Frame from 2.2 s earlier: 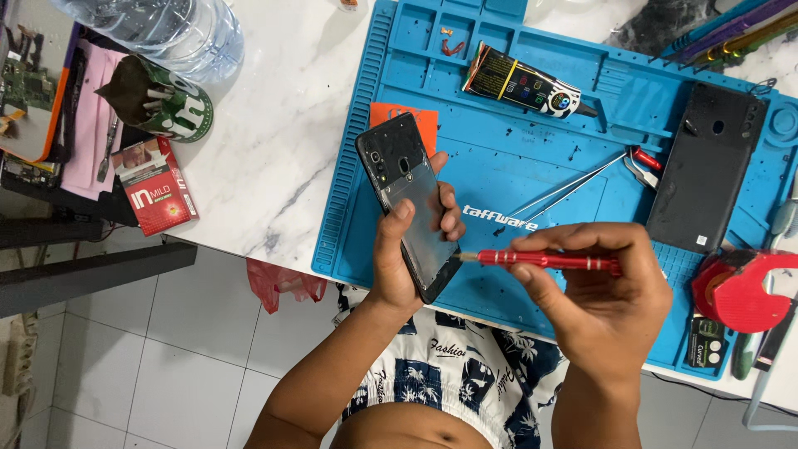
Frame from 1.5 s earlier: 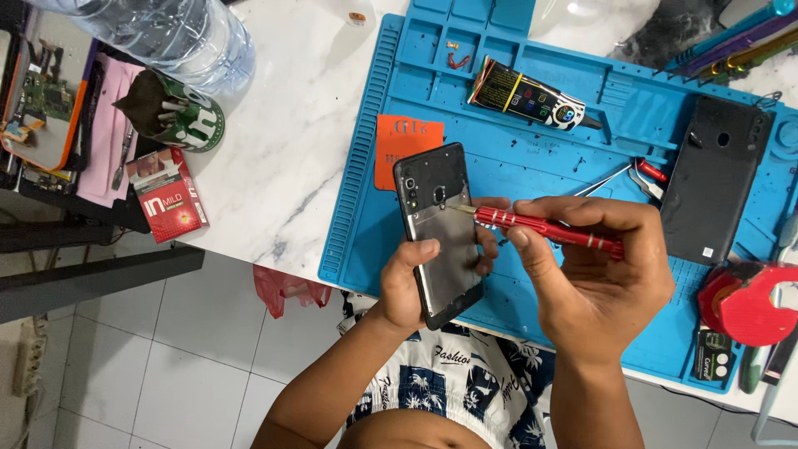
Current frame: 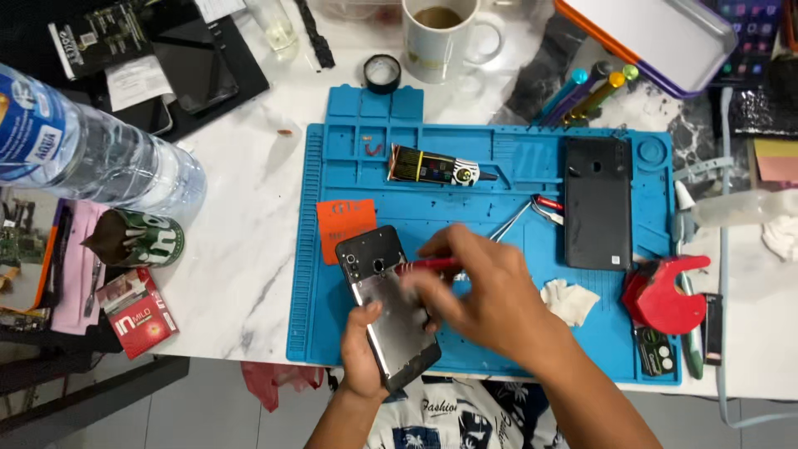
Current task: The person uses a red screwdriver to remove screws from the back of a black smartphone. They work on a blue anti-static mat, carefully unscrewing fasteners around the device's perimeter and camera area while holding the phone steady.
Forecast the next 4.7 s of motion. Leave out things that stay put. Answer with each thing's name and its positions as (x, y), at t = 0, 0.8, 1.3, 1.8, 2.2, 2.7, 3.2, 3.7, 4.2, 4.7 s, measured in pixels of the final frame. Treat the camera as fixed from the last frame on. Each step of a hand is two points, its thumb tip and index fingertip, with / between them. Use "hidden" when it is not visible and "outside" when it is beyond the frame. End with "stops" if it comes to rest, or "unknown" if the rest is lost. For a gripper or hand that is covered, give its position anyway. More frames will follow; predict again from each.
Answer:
black smartphone with exposed metal back: (388, 309) (382, 305) (384, 305) (384, 304) (383, 302) (365, 289) (377, 276) (339, 316) (222, 399) (181, 423)
red precision screwdriver: (439, 266) (419, 253) (426, 257) (430, 255) (433, 247) (442, 222) (447, 229) (448, 219) (367, 287) (322, 299)
left hand: (376, 301)/(408, 288) (375, 298)/(411, 275) (378, 301)/(408, 274) (378, 299)/(409, 274) (379, 299)/(410, 272) (345, 296)/(387, 228) (356, 268)/(401, 221) (316, 312)/(363, 257) (200, 432)/(248, 323) outside/(205, 343)
right hand: (405, 280)/(430, 259) (415, 268)/(404, 248) (432, 268)/(421, 259) (406, 259)/(427, 252) (414, 258)/(429, 235) (425, 225)/(436, 211) (431, 229)/(436, 219) (429, 222)/(444, 206) (352, 301)/(362, 277) (308, 308)/(306, 294)

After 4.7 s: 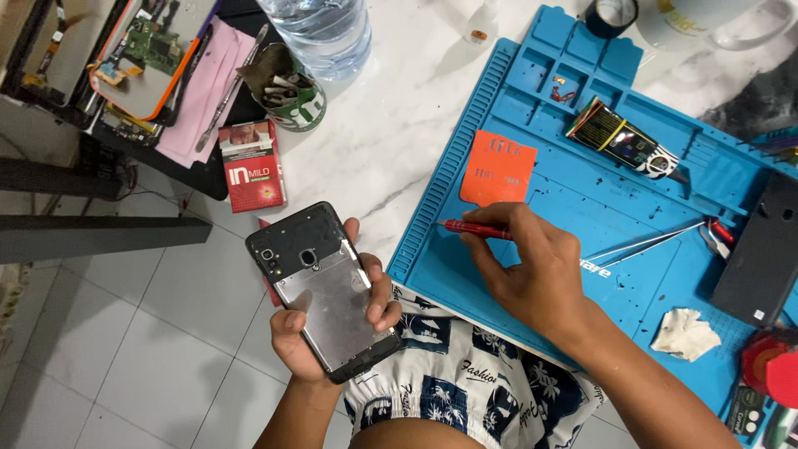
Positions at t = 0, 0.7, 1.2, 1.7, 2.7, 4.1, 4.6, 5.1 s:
black smartphone with exposed metal back: (324, 293) (528, 242) (524, 238) (505, 244) (516, 254) (521, 258) (516, 266) (521, 265)
red precision screwdriver: (490, 232) (635, 221) (687, 227) (625, 263) (624, 249) (639, 238) (635, 242) (630, 243)
left hand: (305, 317)/(356, 225) (517, 231)/(573, 190) (516, 225)/(567, 185) (471, 218)/(530, 188) (490, 221)/(551, 206) (534, 266)/(554, 228) (527, 272)/(544, 207) (533, 266)/(552, 208)
right hand: (466, 234)/(477, 219) (611, 214)/(638, 209) (662, 221)/(708, 213) (604, 270)/(643, 250) (606, 249)/(639, 245) (612, 243)/(649, 224) (613, 252)/(646, 231) (628, 250)/(645, 239)

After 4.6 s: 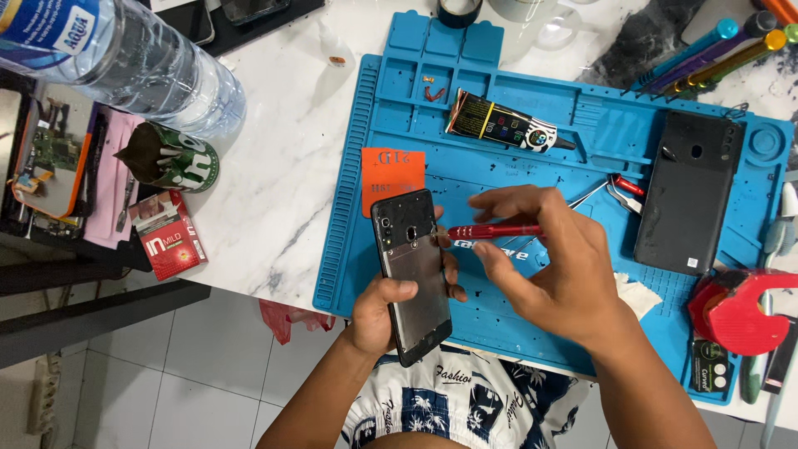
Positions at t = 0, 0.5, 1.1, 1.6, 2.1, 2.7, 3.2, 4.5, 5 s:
black smartphone with exposed metal back: (411, 276) (414, 273) (416, 253) (422, 244) (406, 266) (407, 268) (413, 269) (417, 272) (419, 272)
red precision screwdriver: (496, 231) (495, 232) (525, 201) (516, 204) (535, 206) (504, 220) (505, 221) (507, 228) (508, 217)
left hand: (412, 282)/(437, 208) (416, 275)/(442, 208) (409, 253)/(447, 187) (416, 243)/(455, 178) (400, 269)/(432, 197) (397, 278)/(451, 226) (407, 275)/(457, 230) (417, 278)/(458, 230) (421, 276)/(459, 228)
right hand: (479, 246)/(503, 218) (498, 239)/(503, 226) (503, 202)/(531, 186) (498, 206)/(519, 187) (516, 208)/(561, 189) (486, 226)/(516, 201) (489, 221)/(510, 208) (487, 225)/(509, 224) (483, 230)/(507, 194)

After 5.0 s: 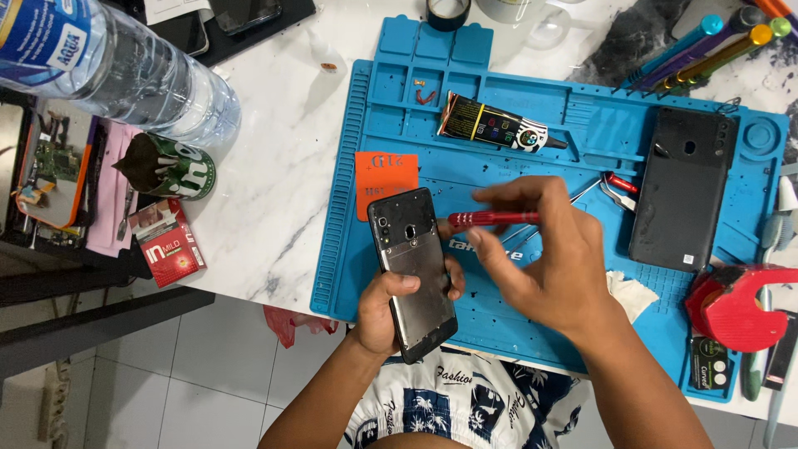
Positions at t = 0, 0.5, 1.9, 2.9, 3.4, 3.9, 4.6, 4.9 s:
black smartphone with exposed metal back: (413, 274) (413, 273) (406, 246) (398, 253) (397, 268) (404, 270) (413, 273) (415, 275)
red precision screwdriver: (497, 218) (498, 219) (526, 196) (528, 198) (496, 223) (482, 230) (485, 234) (490, 223)
left hand: (414, 278)/(452, 230) (414, 279)/(453, 228) (407, 253)/(437, 177) (392, 259)/(429, 189) (388, 279)/(445, 225) (401, 282)/(449, 239) (417, 281)/(452, 257) (422, 282)/(463, 245)
right hand: (474, 232)/(497, 195) (481, 234)/(507, 204) (500, 199)/(539, 178) (505, 197)/(547, 183) (475, 227)/(510, 202) (464, 241)/(494, 214) (465, 239)/(492, 230) (465, 249)/(482, 196)

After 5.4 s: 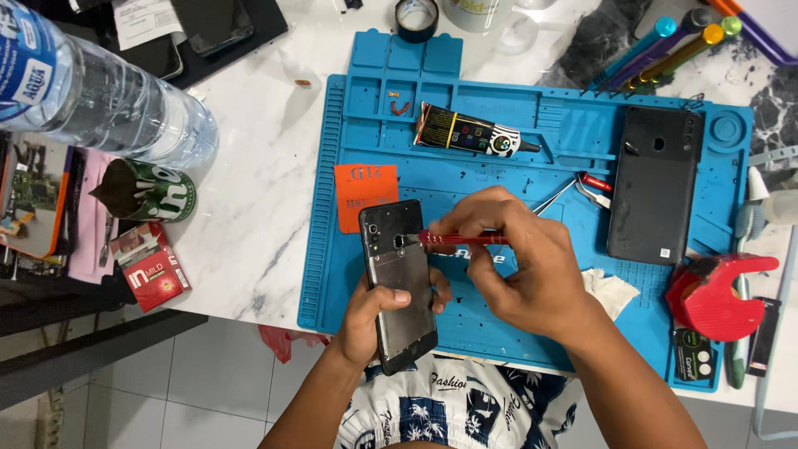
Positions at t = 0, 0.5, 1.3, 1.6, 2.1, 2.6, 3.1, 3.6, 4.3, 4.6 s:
black smartphone with exposed metal back: (398, 286) (398, 286) (395, 283) (382, 265) (399, 272) (402, 272) (409, 278) stops
red precision screwdriver: (469, 239) (470, 233) (465, 229) (478, 215) (461, 233) (458, 242) (458, 254) (464, 242) stops
left hand: (404, 293)/(433, 270) (406, 293)/(440, 264) (403, 290)/(434, 266) (385, 274)/(415, 210) (406, 284)/(438, 244) (406, 284)/(441, 250) (423, 287)/(452, 245) (424, 289)/(443, 273) stops
right hand: (480, 243)/(464, 233) (455, 238)/(474, 231) (446, 242)/(468, 211) (459, 221)/(488, 199) (449, 246)/(476, 217) (444, 253)/(470, 226) (449, 257)/(453, 253) (443, 257)/(473, 218) (472, 259)/(478, 255) (462, 266)/(473, 241)

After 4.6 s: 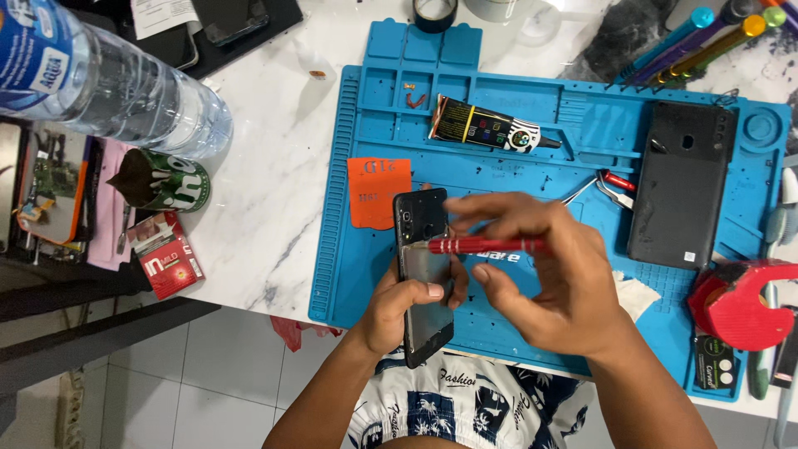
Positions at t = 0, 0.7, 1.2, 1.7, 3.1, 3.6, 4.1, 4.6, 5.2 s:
black smartphone with exposed metal back: (424, 277) (411, 266) (402, 258) (403, 260) (402, 276) (406, 279) (409, 280) (423, 280) (425, 279)
red precision screwdriver: (483, 246) (504, 218) (490, 209) (489, 210) (482, 238) (475, 237) (472, 237) (495, 228) (498, 228)
left hand: (438, 289)/(457, 274) (417, 278)/(458, 231) (399, 273)/(440, 209) (397, 272)/(445, 229) (400, 298)/(440, 253) (404, 300)/(441, 265) (413, 300)/(450, 261) (439, 291)/(461, 260) (439, 288)/(463, 257)
right hand: (477, 266)/(490, 241) (484, 225)/(516, 199) (473, 210)/(487, 193) (472, 212)/(487, 193) (466, 241)/(497, 233) (462, 245)/(494, 233) (457, 245)/(488, 233) (474, 232)/(496, 218) (502, 230)/(503, 232)

